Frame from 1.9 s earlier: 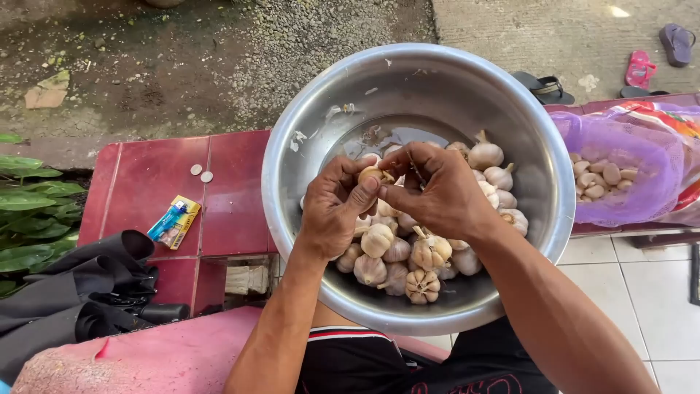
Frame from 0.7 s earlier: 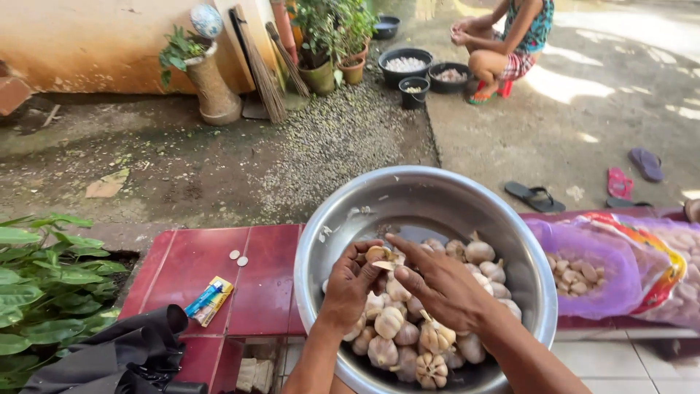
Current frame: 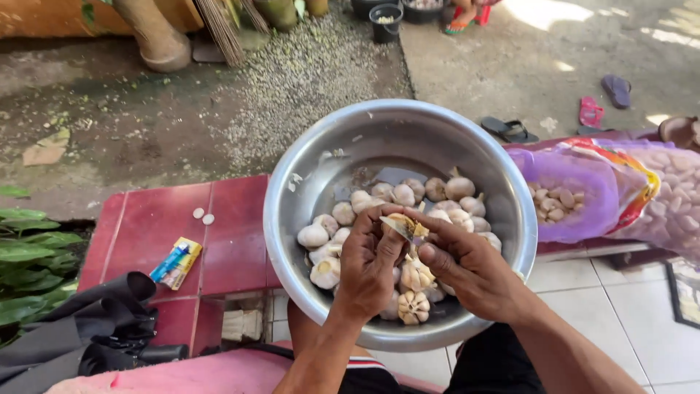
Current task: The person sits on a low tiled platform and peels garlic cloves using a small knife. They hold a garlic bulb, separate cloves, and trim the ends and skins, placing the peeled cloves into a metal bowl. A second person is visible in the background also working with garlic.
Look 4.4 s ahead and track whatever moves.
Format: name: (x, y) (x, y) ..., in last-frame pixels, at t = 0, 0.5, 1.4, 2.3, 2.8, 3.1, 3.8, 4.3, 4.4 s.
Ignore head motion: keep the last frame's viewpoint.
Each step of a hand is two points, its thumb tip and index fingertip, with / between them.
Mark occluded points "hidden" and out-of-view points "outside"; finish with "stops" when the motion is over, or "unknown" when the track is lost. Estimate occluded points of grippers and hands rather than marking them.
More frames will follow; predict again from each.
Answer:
small steel knife: (400, 229) (399, 263) (426, 246) (439, 224) (431, 225) (437, 224) (433, 230) (439, 232) (439, 234)
garlic clove: (400, 223) (399, 256) (386, 217) (383, 210) (385, 215) (386, 224) (396, 219) (401, 227) (401, 229)
left hand: (398, 228)/(406, 214) (395, 265)/(402, 243) (377, 222)/(383, 202) (379, 203)/(369, 206) (398, 218)/(394, 190) (396, 228)/(397, 193) (391, 216)/(399, 217) (390, 221)/(391, 225) (389, 221)/(391, 226)
right hand: (421, 248)/(399, 210) (422, 285)/(401, 248) (413, 215)/(415, 224) (400, 219)/(414, 200) (399, 211)/(402, 195) (407, 212)/(408, 193) (403, 228)/(400, 204) (403, 232)/(399, 223) (407, 233)/(401, 227)

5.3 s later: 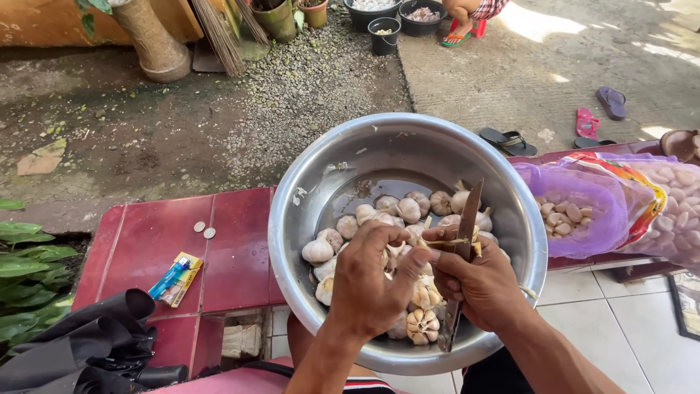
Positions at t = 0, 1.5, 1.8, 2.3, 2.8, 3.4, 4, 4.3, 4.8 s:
left hand: (424, 253)/(410, 238) (421, 258)/(414, 238) (420, 250)/(418, 234) (414, 254)/(418, 245) (388, 249)/(387, 251) (401, 242)/(397, 254) (406, 243)/(409, 258) (408, 243)/(408, 259) (402, 244)/(397, 237)
right hand: (431, 252)/(425, 237) (428, 246)/(422, 231) (427, 246)/(423, 229) (424, 252)/(426, 239) (420, 264)/(413, 245) (421, 262)/(418, 250) (423, 264)/(413, 250) (422, 252)/(417, 241) (423, 257)/(420, 233)

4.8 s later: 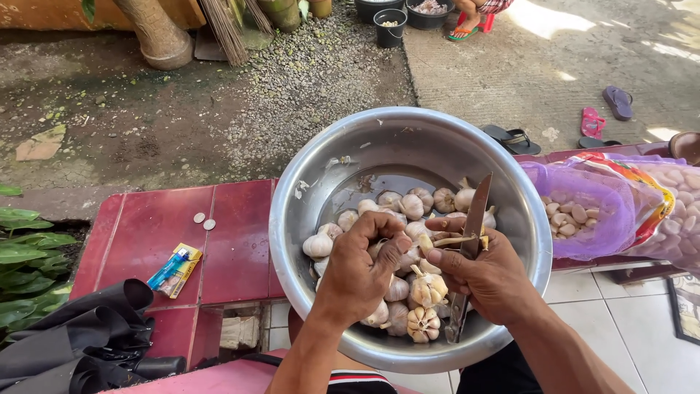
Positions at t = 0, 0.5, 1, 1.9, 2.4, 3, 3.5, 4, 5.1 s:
small steel knife: (468, 255) (464, 266) (477, 266) (473, 260) (474, 265) (478, 269) (647, 216) (502, 205) (434, 211)
garlic clove: (425, 245) (428, 250) (439, 241) (429, 246) (433, 248) (431, 257) (589, 200) hidden hidden
left hand: (408, 241)/(402, 234) (420, 258)/(432, 258) (416, 253)/(416, 248) (423, 256)/(422, 257) (432, 259)/(430, 248) (401, 242)/(397, 242) (391, 241)/(390, 234) (382, 202)/(384, 193) (371, 222)/(356, 181)
right hand: (428, 255)/(425, 230) (436, 266)/(433, 238) (449, 251)/(438, 230) (437, 254)/(427, 237) (439, 253)/(433, 236) (441, 262)/(432, 241) (596, 200)/(605, 210) (454, 199)/(451, 178) (397, 208)/(399, 199)

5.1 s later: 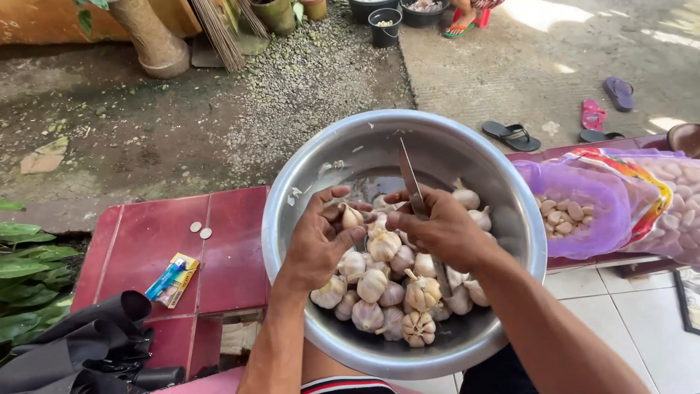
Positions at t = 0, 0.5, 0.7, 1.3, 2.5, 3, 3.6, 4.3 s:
small steel knife: (424, 217) (410, 220) (417, 221) (423, 230) (435, 235) stops
garlic clove: (351, 218) (362, 218) (375, 225) (386, 231) (395, 223) (390, 233) (398, 221) (394, 230)
left hand: (361, 231)/(346, 190) (358, 223)/(349, 214) (362, 215)/(374, 211) (370, 230)/(389, 218) (393, 234)/(393, 227) (382, 237)/(380, 242) (394, 233)/(389, 228) (374, 228)/(373, 232)
right hand: (387, 216)/(390, 205) (373, 233)/(377, 210) (383, 234)/(389, 217) (382, 237)/(386, 221) (406, 222)/(403, 213) (397, 239)/(399, 227) (405, 231)/(403, 212) (399, 235)/(398, 222)

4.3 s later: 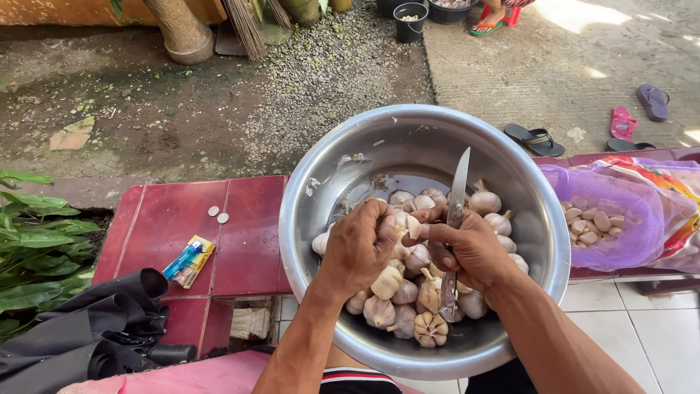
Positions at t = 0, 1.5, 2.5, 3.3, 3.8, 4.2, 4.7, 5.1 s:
left hand: (393, 223)/(390, 226) (386, 213)/(399, 218) (402, 217)/(400, 216) (391, 212)/(401, 226) (414, 233)/(410, 228) (408, 229)/(407, 234) (384, 220)/(382, 222) (409, 224)/(402, 214)
right hand: (417, 231)/(416, 219) (416, 225)/(416, 213) (418, 226)/(416, 216) (414, 232)/(410, 220) (426, 218)/(425, 211) stops

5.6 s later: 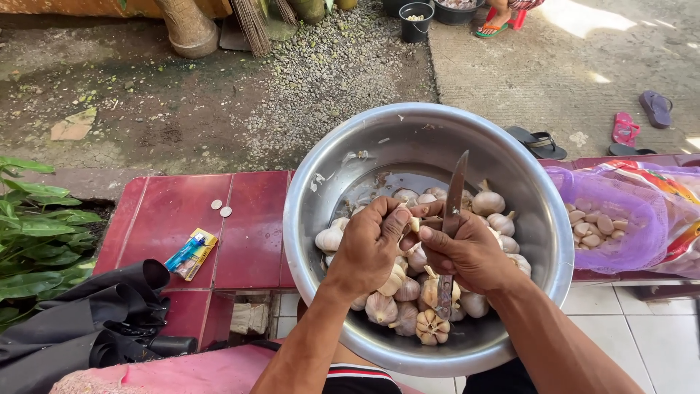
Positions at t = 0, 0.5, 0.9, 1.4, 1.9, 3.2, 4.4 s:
small steel knife: (448, 235) (458, 226) (457, 227) (454, 230) (453, 231) (661, 228) (421, 217)
garlic clove: (413, 223) (423, 214) (432, 211) (430, 220) (421, 225) (595, 228) hidden
left hand: (408, 210)/(416, 230) (404, 206)/(417, 225) (412, 215)/(409, 219) (409, 213)/(423, 201) (411, 214)/(414, 220) (394, 205)/(386, 199) (381, 180)/(382, 185)
right hand: (419, 231)/(412, 215) (428, 220)/(423, 205) (442, 214)/(424, 199) (445, 218)/(422, 197) (431, 217)/(420, 220) (610, 219)/(590, 221) (389, 195)/(388, 196)

